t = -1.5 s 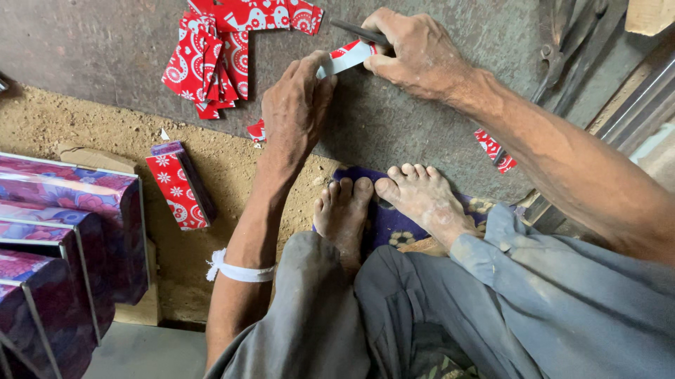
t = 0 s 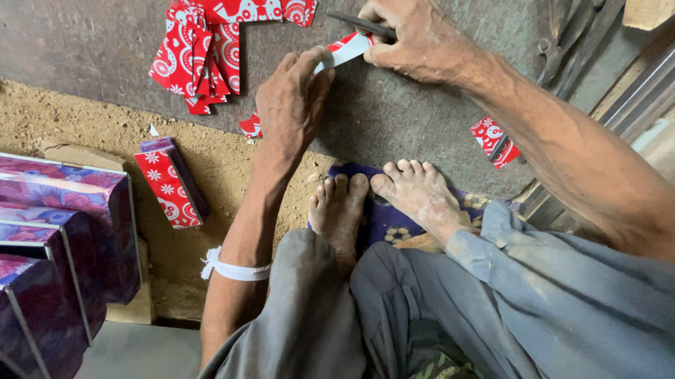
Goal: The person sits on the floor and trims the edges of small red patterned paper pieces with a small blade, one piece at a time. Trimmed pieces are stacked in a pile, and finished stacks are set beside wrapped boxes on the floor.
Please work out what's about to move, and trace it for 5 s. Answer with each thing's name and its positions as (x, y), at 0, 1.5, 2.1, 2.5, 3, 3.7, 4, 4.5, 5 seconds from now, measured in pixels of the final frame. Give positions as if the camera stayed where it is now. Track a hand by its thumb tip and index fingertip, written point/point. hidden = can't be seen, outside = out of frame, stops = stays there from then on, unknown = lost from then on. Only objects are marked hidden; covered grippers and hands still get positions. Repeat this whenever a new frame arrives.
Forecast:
dark metal scribing blade: (362, 24) (347, 44) (434, 57) (375, 6) (390, 9) (432, 73) (428, 52) (305, 30) (304, 29)
pale blue template strip: (343, 54) (332, 57) (335, 50) (333, 52) (339, 50) (339, 46) (338, 44) (332, 49) (326, 54)
small red patterned piece: (343, 44) (328, 48) (334, 42) (325, 46) (336, 44) (336, 41) (336, 36) hidden hidden
left hand: (329, 71)/(324, 52) (355, 95)/(351, 54) (359, 90)/(353, 50) (366, 90)/(354, 49) (371, 90)/(355, 52) (367, 88)/(357, 53) (365, 85)/(355, 44) (376, 91)/(367, 59) (380, 91)/(367, 59)
right hand: (370, 54)/(369, 27) (365, 58)/(363, 37) (405, 59)/(407, 54) (351, 26)/(348, 31) (381, 21)/(387, 31) (388, 59)/(388, 55) (382, 50)/(382, 41) (313, 68)/(309, 61) (316, 63)/(314, 59)

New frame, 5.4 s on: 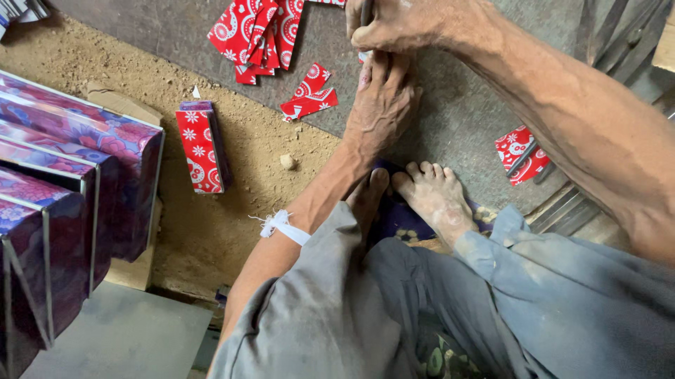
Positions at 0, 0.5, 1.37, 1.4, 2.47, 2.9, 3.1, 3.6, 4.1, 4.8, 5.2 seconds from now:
dark metal scribing blade: (366, 13) (381, 14) outside outside (393, 60) (406, 48) (422, 42) (428, 49) (421, 55) (420, 46) (419, 42)
pale blue template strip: (364, 55) (365, 51) (386, 41) (387, 41) (365, 89) (383, 64) (395, 50) (401, 56) (395, 74) (399, 57) (398, 51)
small red patterned piece: hidden (359, 48) (382, 36) (386, 35) (366, 83) (331, 97) (301, 80) stops
small red patterned piece: hidden hidden hidden hidden hidden hidden hidden (237, 18) (388, 62) (391, 47) (397, 42)
left hand: (418, 93)/(408, 59) (417, 93)/(405, 61) (405, 87)/(396, 46) (405, 88)/(397, 48) (340, 79)/(348, 86) (295, 99)/(303, 105) (269, 95)/(245, 83) (240, 50)/(232, 52) (365, 70)/(373, 74) (377, 55)/(374, 41) (381, 64)/(381, 40)
right hand: (360, 45)/(354, 37) (366, 36)/(362, 38) (412, 16)/(413, 11) (415, 13)/(417, 8) (386, 92)/(385, 75) (398, 76)/(401, 69) (411, 66)/(414, 60) (423, 71)/(422, 60) (419, 76)/(418, 61) (416, 66)/(418, 38) (418, 61)/(419, 35)

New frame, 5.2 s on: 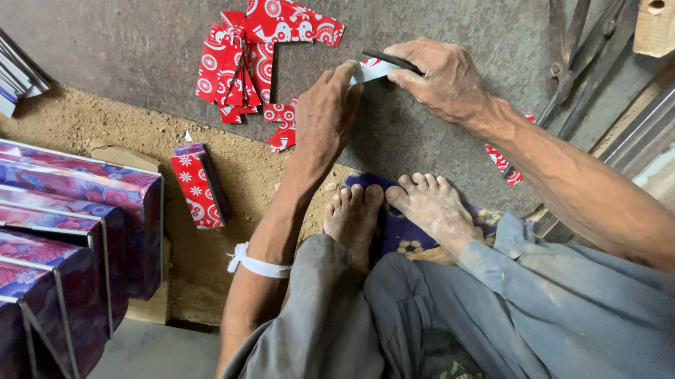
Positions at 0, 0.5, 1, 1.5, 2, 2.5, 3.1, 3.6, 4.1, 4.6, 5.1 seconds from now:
dark metal scribing blade: (391, 60) (389, 61) (380, 68) (374, 68) (463, 75) (410, 34) (456, 41) (442, 111) (442, 16) (341, 47) (343, 32)
pale blue template strip: (372, 72) (369, 74) (364, 74) (361, 71) (367, 67) (364, 70) (369, 68) (367, 66) (369, 62) (359, 67) (350, 71)
small red patterned piece: (370, 63) (367, 65) (361, 67) (359, 63) (365, 61) (357, 65) (367, 61) (365, 61) (366, 56) (356, 67) (347, 76)
left hand: (357, 86)/(354, 64) (356, 87)/(353, 70) (350, 94)/(349, 80) (376, 113)/(376, 74) (380, 106)/(380, 68) (391, 107)/(382, 68) (388, 106)/(381, 72) (387, 104)/(380, 69) (388, 101)/(380, 66) (398, 112)/(392, 84) (398, 111)/(392, 86)
right hand: (393, 78)/(390, 54) (392, 78)/(389, 57) (389, 81)/(386, 60) (392, 80)/(386, 57) (439, 81)/(442, 73) (387, 48)/(386, 50) (423, 48)/(417, 53) (413, 93)/(413, 88) (397, 43)/(395, 32) (349, 75)/(348, 64) (345, 63)/(339, 55)

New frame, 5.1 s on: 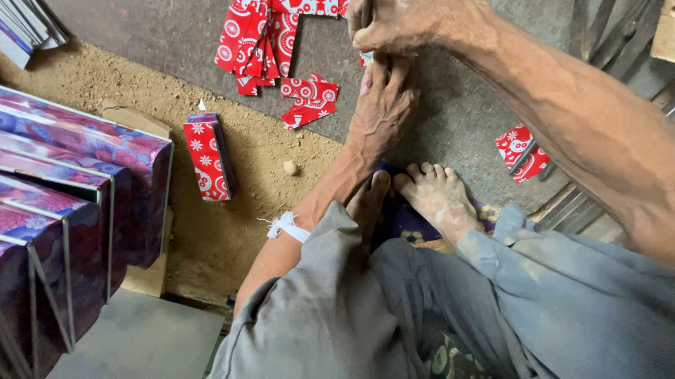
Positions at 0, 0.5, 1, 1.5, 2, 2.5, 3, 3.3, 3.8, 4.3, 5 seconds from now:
dark metal scribing blade: (366, 13) (387, 12) (423, 15) outside (397, 39) (407, 93) (394, 116) (413, 95) (425, 80) (434, 80) (411, 61)
pale blue template strip: (367, 56) (371, 52) (382, 51) (386, 52) (383, 62) (378, 111) (371, 135) (386, 107) (397, 87) (403, 87) (389, 77)
small red patterned piece: (363, 60) (364, 54) (375, 48) (388, 45) (377, 57) (375, 104) (364, 128) (325, 119) (309, 109) stops
small red patterned piece: hidden hidden hidden hidden hidden hidden hidden hidden hidden (279, 45) (379, 69)
left hand: (411, 100)/(407, 75) (407, 93)/(401, 67) (404, 93)/(399, 69) (400, 103)/(393, 71) (375, 103)/(365, 76) (353, 111)/(349, 98) (342, 139)/(351, 145) (296, 132)/(308, 132) (242, 69)/(218, 52) (274, 75)/(273, 70) (360, 72)/(360, 60)
right hand: (365, 44)/(359, 36) (372, 37)/(368, 34) (399, 44)/(399, 40) (419, 17)/(430, 9) (403, 68)/(413, 44) (404, 116)/(395, 96) (392, 138)/(393, 125) (407, 117)/(409, 110) (418, 100)/(420, 90) (426, 99)/(427, 89) (408, 87)/(413, 61)

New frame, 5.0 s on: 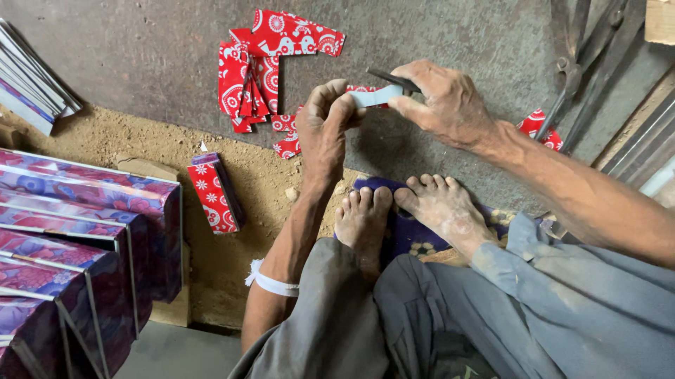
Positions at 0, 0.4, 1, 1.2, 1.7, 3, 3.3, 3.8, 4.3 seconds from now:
dark metal scribing blade: (393, 80) (388, 81) (392, 72) (393, 69) (389, 77) (454, 87) (458, 45) (417, 46) (454, 50)
pale blue template strip: (376, 97) (372, 91) (373, 84) (371, 84) (371, 86) (369, 78) (369, 78) (369, 82) (370, 76)
small red patterned piece: (364, 91) (368, 81) (368, 77) (368, 77) (373, 75) (369, 72) (370, 72) (365, 76) (369, 71)
left hand: (346, 96)/(346, 84) (348, 90)/(351, 83) (356, 97)/(351, 75) (354, 100)/(349, 78) (355, 100)/(354, 84) (387, 115)/(382, 79) (389, 115)/(383, 79) (390, 118)/(384, 82) (388, 113)/(383, 76)
right hand: (394, 105)/(396, 79) (396, 98)/(392, 69) (398, 87)/(393, 64) (397, 85)/(392, 63) (396, 87)/(390, 71) (433, 95)/(437, 85) (418, 55)/(414, 62) (398, 67)/(400, 64) (423, 53)/(416, 60)

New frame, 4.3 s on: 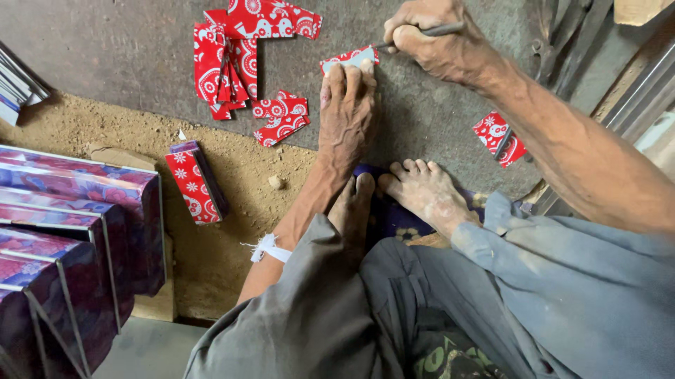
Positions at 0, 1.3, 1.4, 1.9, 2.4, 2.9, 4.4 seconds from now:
dark metal scribing blade: (430, 33) (331, 39) (332, 37) (326, 29) (353, 22) (367, 21) (324, 130)
pale blue template strip: (349, 61) hidden hidden (337, 71) (336, 67) (338, 63) (314, 153)
small red patterned piece: (348, 56) hidden hidden (332, 74) (329, 69) (332, 59) (304, 148)
left hand: (369, 99)/(362, 60) (383, 109)/(381, 78) (383, 109)/(380, 77) (384, 105)/(379, 76) (377, 101)/(369, 70) (372, 97)/(362, 65) (284, 155)/(294, 158)
right hand: (400, 35)/(394, 43) (407, 185)/(402, 178) (403, 185)/(398, 178) (397, 190)/(397, 182) (399, 188)/(396, 181) (372, 145)/(373, 136) (334, 151)/(327, 131)

